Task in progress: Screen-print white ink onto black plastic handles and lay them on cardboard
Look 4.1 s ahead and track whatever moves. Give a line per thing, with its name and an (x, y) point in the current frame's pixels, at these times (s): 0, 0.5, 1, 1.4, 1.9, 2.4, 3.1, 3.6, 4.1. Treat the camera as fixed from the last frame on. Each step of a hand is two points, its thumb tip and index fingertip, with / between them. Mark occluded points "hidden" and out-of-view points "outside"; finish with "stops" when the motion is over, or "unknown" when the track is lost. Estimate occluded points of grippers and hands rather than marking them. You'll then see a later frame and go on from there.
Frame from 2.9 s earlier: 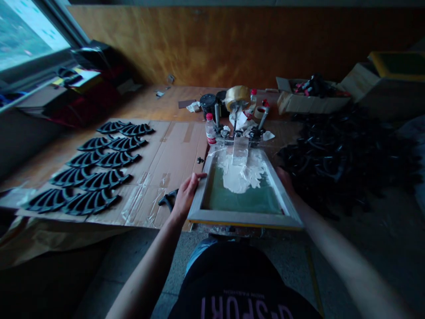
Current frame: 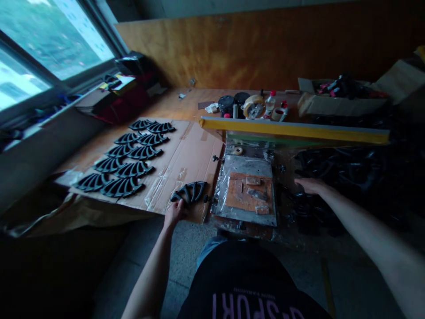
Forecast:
screen-printing frame with green mesh: (279, 135) (279, 135) (255, 184) (250, 186) (251, 186) (267, 156) (274, 133) stops
small ink squeegee: hidden hidden (257, 152) (250, 183) (252, 192) (259, 136) hidden hidden hidden
nested bunch of black handles: (193, 192) (193, 192) (193, 192) (193, 192) (193, 192) (193, 192) (193, 192) (193, 192) (181, 191)
black plastic handle: hidden (255, 189) hidden hidden hidden (253, 187) (177, 202) (174, 200) hidden
black plastic handle: hidden hidden hidden hidden hidden hidden hidden (294, 172) (249, 186)
right hand: (301, 186)/(301, 188) (261, 188)/(254, 186) (284, 170)/(280, 168) (256, 184)/(252, 186) (251, 194)/(250, 193) (279, 164)/(281, 166) (286, 180)/(281, 180) (289, 176)/(290, 172) (256, 190)/(251, 187)

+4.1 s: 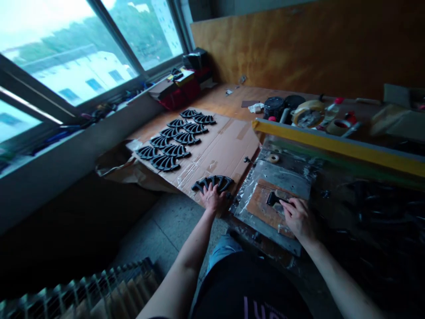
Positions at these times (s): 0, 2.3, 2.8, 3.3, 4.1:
screen-printing frame with green mesh: (325, 149) (325, 149) (325, 149) (325, 149) (296, 193)
nested bunch of black handles: (213, 184) (217, 114) (222, 121) stops
black plastic handle: (278, 200) hidden hidden (265, 193) hidden
left hand: (225, 192)/(218, 185) (224, 127)/(224, 121) (218, 141)/(218, 136) (219, 170)/(216, 165) (250, 161)/(257, 167)

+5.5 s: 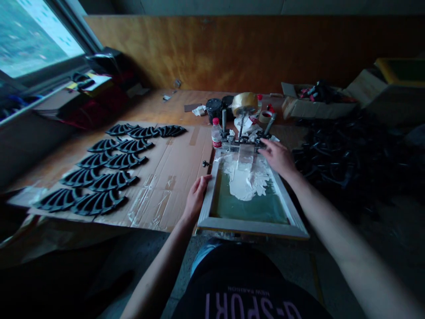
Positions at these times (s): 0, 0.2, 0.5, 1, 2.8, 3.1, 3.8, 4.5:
screen-printing frame with green mesh: (248, 191) (257, 158) (256, 141) (256, 141) (265, 143) (246, 190) (243, 192) (249, 186)
small ink squeegee: (246, 158) (246, 158) (246, 158) (246, 158) (246, 158) (246, 158) (249, 196) (246, 156)
black plastic handle: hidden (245, 192) (247, 190) (246, 193) hidden (186, 191) stops
left hand: (206, 178)/(211, 177) (199, 150)/(211, 152) (225, 179)/(231, 181) (238, 198)/(238, 202) (199, 143)/(212, 145) (210, 179)/(214, 177) (215, 195)/(212, 190) (204, 175)/(213, 176)

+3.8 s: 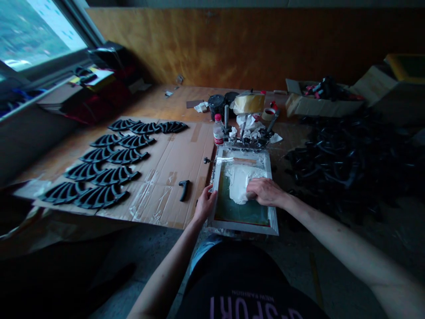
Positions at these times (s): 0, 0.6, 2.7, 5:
screen-printing frame with green mesh: (244, 190) (251, 183) (253, 186) (267, 138)
small ink squeegee: (251, 192) (249, 152) stops
left hand: (216, 191)/(213, 186) (205, 171)/(214, 173) (209, 174)/(215, 174) unknown
right hand: (253, 195)/(249, 198) (269, 144)/(270, 136) unknown

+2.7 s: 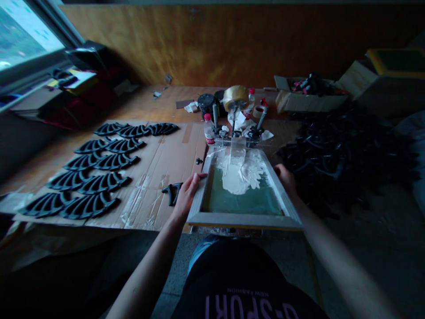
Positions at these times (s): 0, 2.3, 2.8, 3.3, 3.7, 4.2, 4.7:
screen-printing frame with green mesh: (241, 185) (251, 136) (251, 136) (241, 184) (237, 187) (237, 187) (245, 171)
small ink squeegee: (238, 152) (238, 152) (238, 152) (238, 152) (234, 173) (234, 199) (238, 147)

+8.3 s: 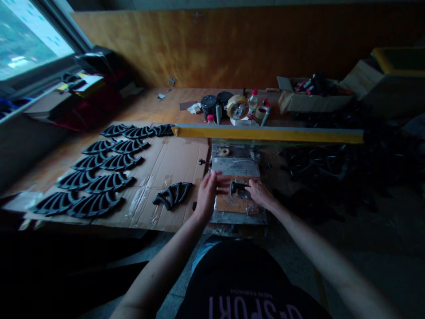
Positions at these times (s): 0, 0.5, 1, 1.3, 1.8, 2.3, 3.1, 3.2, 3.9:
screen-printing frame with green mesh: (258, 136) (258, 136) (258, 136) (264, 137) (240, 189) (239, 189) (260, 154) (262, 147) (247, 133)
small ink squeegee: hidden hidden hidden hidden (237, 163) (239, 192) (240, 135) (240, 135) hidden
black plastic handle: (240, 187) (154, 208) (161, 199) (156, 205) stops
black plastic handle: hidden hidden (250, 185) (241, 188) hidden hidden (243, 189) (243, 189) (152, 212)
left hand: (218, 173)/(224, 174) (160, 201)/(170, 208) (170, 189)/(168, 196) (180, 143)/(194, 140) (209, 197)/(207, 189) (211, 197)/(208, 191) (183, 146)/(203, 146) (184, 143)/(203, 143) (158, 209)/(169, 213)

